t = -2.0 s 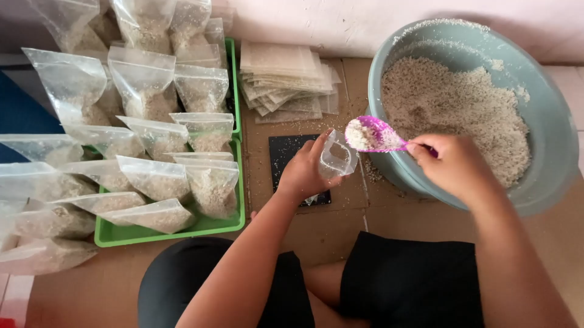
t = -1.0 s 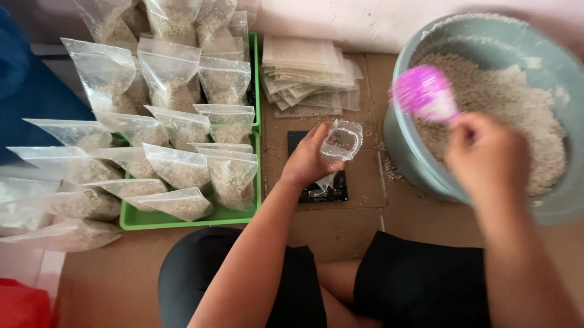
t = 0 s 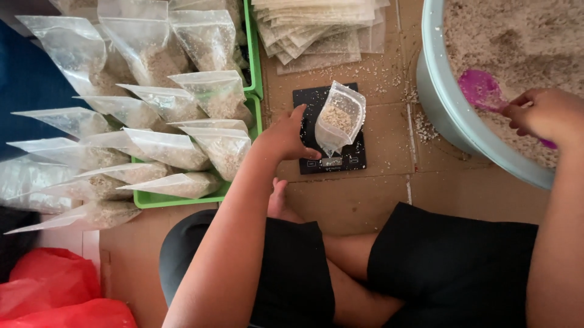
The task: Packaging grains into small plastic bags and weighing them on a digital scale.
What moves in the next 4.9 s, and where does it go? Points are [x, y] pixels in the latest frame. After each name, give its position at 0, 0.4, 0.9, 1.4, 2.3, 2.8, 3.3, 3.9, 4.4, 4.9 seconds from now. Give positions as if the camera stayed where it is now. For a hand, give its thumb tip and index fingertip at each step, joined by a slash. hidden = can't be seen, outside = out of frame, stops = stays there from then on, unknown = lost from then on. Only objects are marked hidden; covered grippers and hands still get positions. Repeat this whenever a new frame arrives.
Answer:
clear zip bag of grains: [339, 120] [339, 120] [339, 120] [339, 120] [453, 25] [460, 21] [455, 27] [437, 29] [336, 114] [325, 129]
left hand: [320, 159]/[303, 105] [320, 157]/[299, 101] [322, 158]/[302, 99] [348, 165]/[318, 97] [419, 67]/outside [402, 37]/outside [404, 36]/outside [423, 70]/outside [347, 128]/[329, 102] [301, 137]/[291, 85]
right hand: [499, 106]/[511, 113] [518, 82]/[529, 77] [517, 77]/[517, 77] [416, 165]/[415, 162] [385, 202]/[382, 176] [387, 196]/[383, 170] [388, 195]/[384, 167] [392, 189]/[387, 166] [368, 149]/[378, 101] [369, 124]/[354, 120]

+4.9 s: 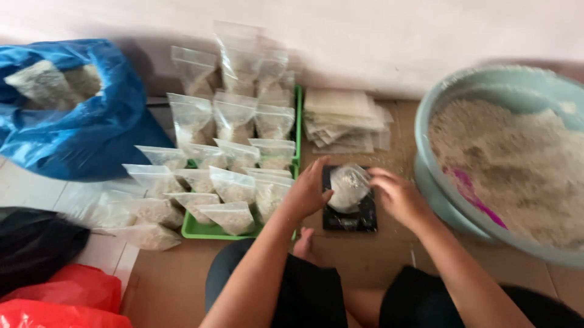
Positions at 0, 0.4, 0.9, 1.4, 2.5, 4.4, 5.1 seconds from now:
clear zip bag of grains: [349, 189] [348, 190] [356, 198] [358, 200] [358, 198] [206, 63] [199, 68]
left hand: [331, 192]/[329, 157] [342, 191]/[340, 179] [344, 187]/[338, 189] [351, 194]/[348, 190] [361, 212]/[347, 172] [216, 78]/[176, 61] [247, 171]/[227, 148]
right hand: [380, 190]/[370, 185] [374, 192]/[370, 185] [384, 189]/[382, 179] [379, 193]/[377, 189] [376, 189]/[376, 191] unknown

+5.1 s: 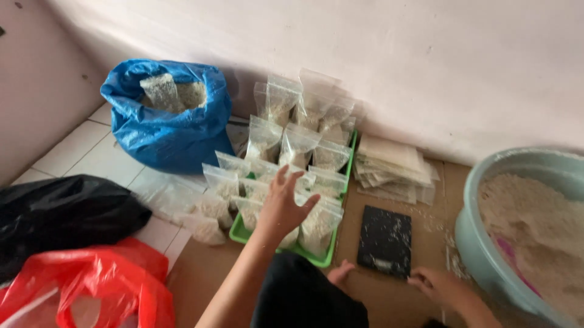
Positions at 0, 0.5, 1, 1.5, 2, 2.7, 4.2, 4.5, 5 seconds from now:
pink plastic spoon: [511, 258] [511, 258] [511, 258] [511, 258] [511, 258] [511, 258] [506, 265] [523, 241] [561, 232]
clear zip bag: hidden hidden hidden [390, 149] [391, 149] [416, 199] [437, 223] [515, 215] [549, 203]
left hand: [317, 196]/[303, 173] [351, 243]/[324, 204] [405, 235]/[388, 213] [393, 242]/[376, 232] [394, 244]/[375, 235] [429, 245]/[404, 182] [445, 243]/[429, 203] [519, 247]/[507, 181] [547, 238]/[520, 191]
right hand: [411, 283]/[412, 281] [407, 298]/[409, 283] [418, 268]/[423, 251] [419, 194]/[425, 189] [419, 163]/[419, 165] [434, 229]/[441, 228] [515, 279]/[519, 281] [550, 264]/[540, 256] [576, 239]/[574, 250]

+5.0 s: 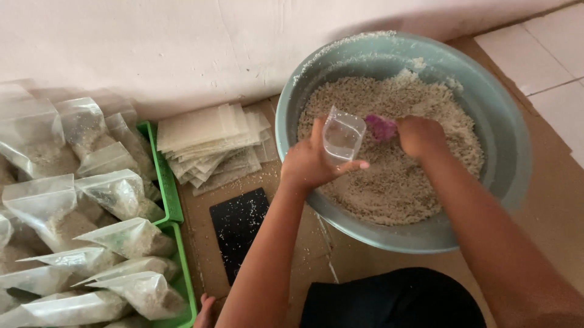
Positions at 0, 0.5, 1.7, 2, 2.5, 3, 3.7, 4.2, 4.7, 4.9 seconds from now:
pink plastic spoon: [385, 128] [373, 157] [369, 163] [388, 148] [407, 102] [369, 125] [394, 148] [370, 182] [412, 113] [407, 101]
right hand: [397, 130]/[401, 139] [366, 141]/[374, 137] [383, 162]/[380, 161] [409, 151]/[407, 152] [441, 97]/[435, 110] [400, 120]/[400, 128] [417, 149]/[425, 158] [375, 174]/[377, 179] [447, 112]/[443, 124] [439, 92]/[443, 105]

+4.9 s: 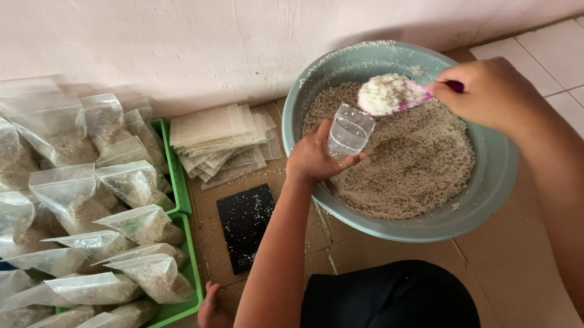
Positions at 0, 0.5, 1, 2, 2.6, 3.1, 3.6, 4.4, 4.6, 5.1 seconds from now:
pink plastic spoon: [406, 97] [368, 111] [381, 134] [405, 92] [362, 116] [402, 86] [401, 98] [390, 123] [383, 154] [395, 140]
right hand: [436, 89]/[439, 101] [404, 104]/[400, 108] [401, 138]/[404, 141] [439, 92]/[448, 109] [400, 110]/[397, 113] [433, 96]/[443, 104] [433, 102]/[438, 98] [409, 128]/[412, 127] [399, 157]/[399, 155] [418, 142]/[413, 148]

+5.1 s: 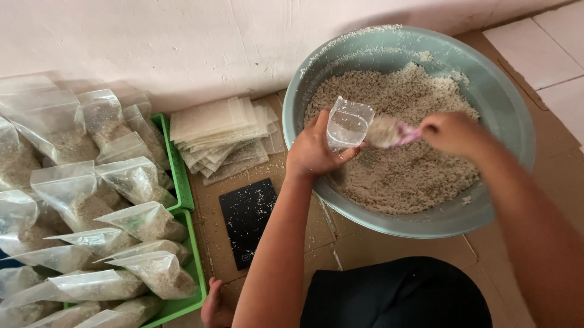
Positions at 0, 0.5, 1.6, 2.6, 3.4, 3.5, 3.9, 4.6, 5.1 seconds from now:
pink plastic spoon: [400, 133] [387, 98] [424, 101] [374, 170] [371, 188] [371, 188] [371, 188] [371, 188] [387, 185]
clear zip bag: [348, 128] [347, 129] [349, 127] [348, 126] [348, 121] [348, 125] [387, 122] [357, 124] [344, 117]
left hand: [360, 150]/[338, 112] [358, 152]/[336, 111] [359, 150]/[334, 111] [357, 147]/[335, 109] [360, 148]/[336, 107] [362, 153]/[337, 105] [346, 131]/[337, 113] [360, 156]/[338, 116] [354, 143]/[328, 117]
right hand: [425, 134]/[420, 140] [427, 90]/[429, 114] [464, 109]/[462, 107] [393, 166]/[393, 166] [355, 141]/[361, 127] [358, 137]/[362, 136] [418, 113]/[423, 118] [373, 134]/[388, 116] [364, 169]/[375, 161]

